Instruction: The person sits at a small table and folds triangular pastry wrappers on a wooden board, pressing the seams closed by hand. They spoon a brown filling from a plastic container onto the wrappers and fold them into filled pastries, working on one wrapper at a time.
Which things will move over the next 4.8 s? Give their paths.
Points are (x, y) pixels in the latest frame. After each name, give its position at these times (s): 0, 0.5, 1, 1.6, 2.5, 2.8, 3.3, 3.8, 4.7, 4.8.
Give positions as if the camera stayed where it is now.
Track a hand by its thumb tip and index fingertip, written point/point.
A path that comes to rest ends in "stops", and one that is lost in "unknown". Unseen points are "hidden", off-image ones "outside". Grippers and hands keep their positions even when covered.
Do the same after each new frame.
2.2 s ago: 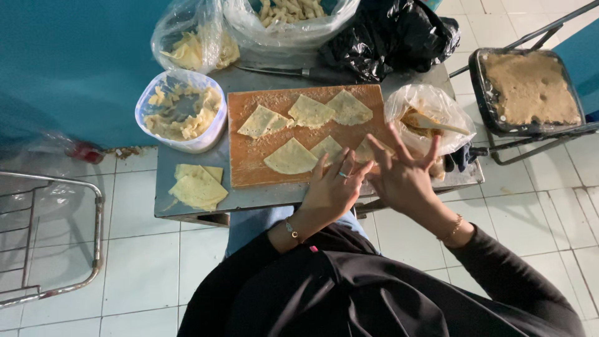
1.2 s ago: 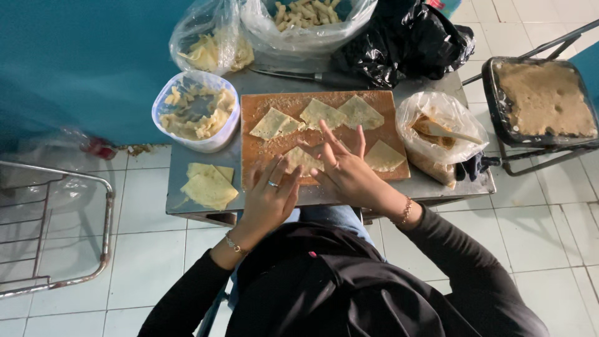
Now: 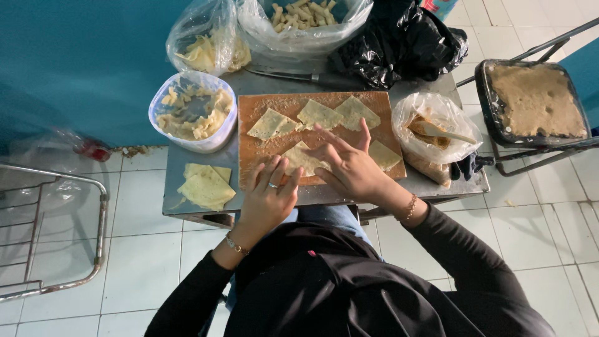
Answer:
left hand: (294, 189)/(300, 167) (294, 190)/(299, 167) (296, 191)/(301, 168) (295, 189)/(302, 168) (298, 192)/(306, 172) (298, 192)/(305, 175) (297, 193)/(305, 175) (296, 187)/(293, 169) (296, 186)/(289, 172) (297, 187)/(289, 172)
right hand: (318, 173)/(311, 150) (300, 188)/(308, 159) (317, 170)/(312, 139) (314, 173)/(307, 144) (307, 185)/(294, 155) (328, 162)/(310, 143) (323, 179)/(310, 159) (320, 172)/(308, 143) (323, 177)/(328, 159) (315, 183)/(318, 158)

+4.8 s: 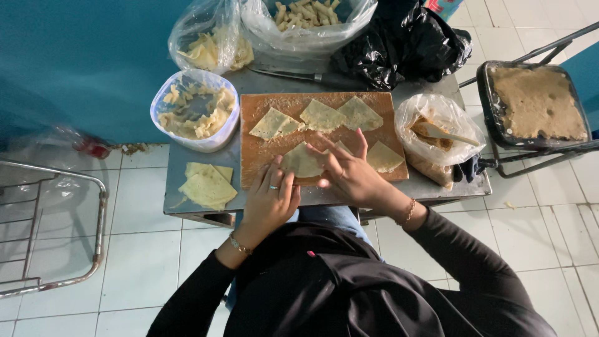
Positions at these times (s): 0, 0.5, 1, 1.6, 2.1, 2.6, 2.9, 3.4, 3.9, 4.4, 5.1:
small cream plastic spoon: (446, 135) (446, 135) (446, 135) (446, 135) (446, 135) (446, 135) (444, 135) (443, 137) (460, 129) (376, 132) (319, 148)
left hand: (298, 187)/(290, 172) (297, 187)/(290, 176) (296, 188)/(285, 170) (297, 186)/(285, 170) (295, 187)/(286, 172) (294, 186)/(289, 170) (294, 187)/(289, 170) (294, 186)/(288, 170) (292, 188)/(284, 173) (280, 182)/(281, 171) (285, 180)/(293, 161)
right hand: (316, 183)/(320, 158) (299, 209)/(298, 174) (296, 212)/(289, 174) (308, 200)/(295, 169) (336, 197)/(334, 176) (479, 144)/(484, 147) (460, 150)/(470, 151) (464, 143)/(462, 144) (492, 135)/(485, 143) (402, 137)/(403, 135) (343, 147)/(340, 146)

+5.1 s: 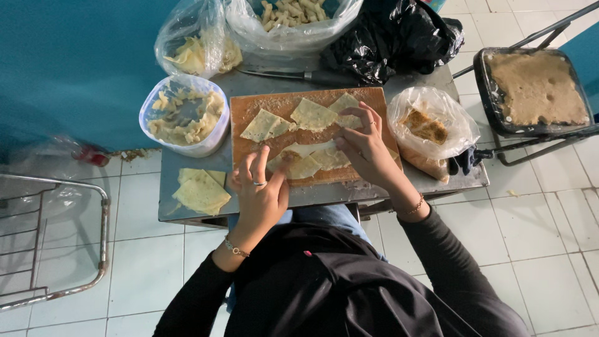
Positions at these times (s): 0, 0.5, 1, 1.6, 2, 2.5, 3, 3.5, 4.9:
small cream plastic spoon: (313, 147) (329, 141) (361, 142) (363, 139) (399, 143) (399, 147) (403, 142) (359, 110) (441, 118)
left hand: (282, 180)/(289, 160) (287, 176)/(295, 157) (320, 171)/(332, 147) (320, 173)/(331, 148) (336, 176)/(349, 151) (340, 174)/(347, 154) (337, 175)/(342, 158) (307, 186)/(304, 185) (298, 188)/(298, 184)
right hand: (338, 144)/(336, 143) (357, 137)/(358, 138) (383, 138)/(385, 136) (389, 135)/(391, 136) (428, 143)/(427, 141) (430, 148)/(429, 146) (430, 143)/(429, 144) (386, 111)/(385, 111) (474, 121)/(474, 125)

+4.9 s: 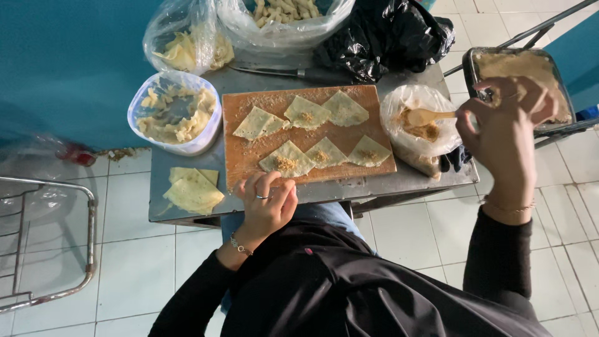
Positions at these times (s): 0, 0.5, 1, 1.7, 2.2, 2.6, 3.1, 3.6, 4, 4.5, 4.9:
small cream plastic spoon: (433, 116) (430, 125) (408, 98) (334, 99) (337, 96) (287, 108) (271, 122) (283, 113) (435, 112) (422, 127) (442, 122)
left hand: (292, 186)/(292, 182) (290, 187)/(290, 184) (289, 160)/(300, 141) (293, 122)/(313, 107) (265, 120)/(287, 102) (241, 151)/(244, 136) (253, 154)/(250, 140) (256, 154)/(255, 142) (258, 156)/(256, 154) stops
right hand: (464, 119)/(464, 123) (460, 130)/(457, 135) (435, 100)/(435, 103) (359, 92)/(359, 93) (364, 93)/(363, 94) (311, 99)/(315, 101) (299, 128)/(295, 126) (313, 116)/(314, 119) (468, 121)/(468, 123) (445, 136)/(445, 138) (474, 129)/(469, 129)

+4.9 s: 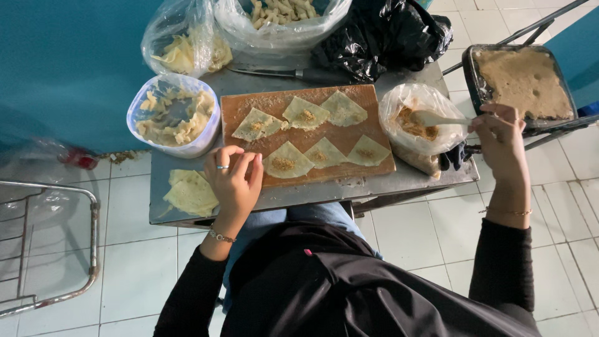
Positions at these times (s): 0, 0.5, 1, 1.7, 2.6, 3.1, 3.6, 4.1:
small cream plastic spoon: (442, 120) (386, 97) (367, 96) (369, 94) (435, 124) stops
left hand: (259, 157)/(254, 158) (272, 151)/(274, 138) (331, 108)/(346, 99) (328, 106)/(340, 99) (262, 163)/(254, 158) (264, 168)/(266, 162) (257, 177)/(262, 156) (266, 177)/(266, 158)
right hand: (474, 127)/(470, 127) (413, 95)/(413, 98) (391, 87)/(391, 89) (391, 90)/(392, 91) (367, 154)/(373, 134) (310, 177)/(314, 172) (308, 178)/(310, 171) (295, 172)/(300, 164)

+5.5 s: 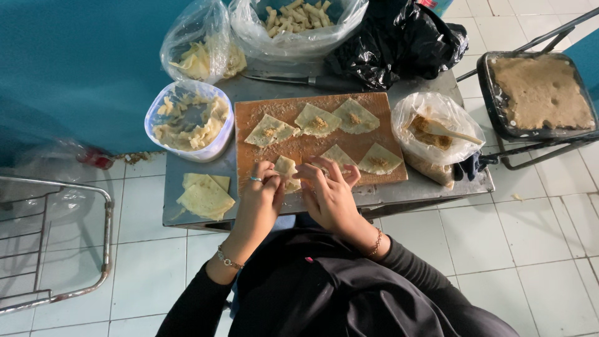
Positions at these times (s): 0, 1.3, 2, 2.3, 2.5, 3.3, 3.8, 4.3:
right hand: (307, 186)/(298, 172) (300, 189)/(294, 169) (299, 181)/(297, 175) (301, 183)/(297, 179) (304, 183)/(296, 176) (291, 186)/(277, 172) (293, 176)/(288, 171) (295, 178)/(285, 165)

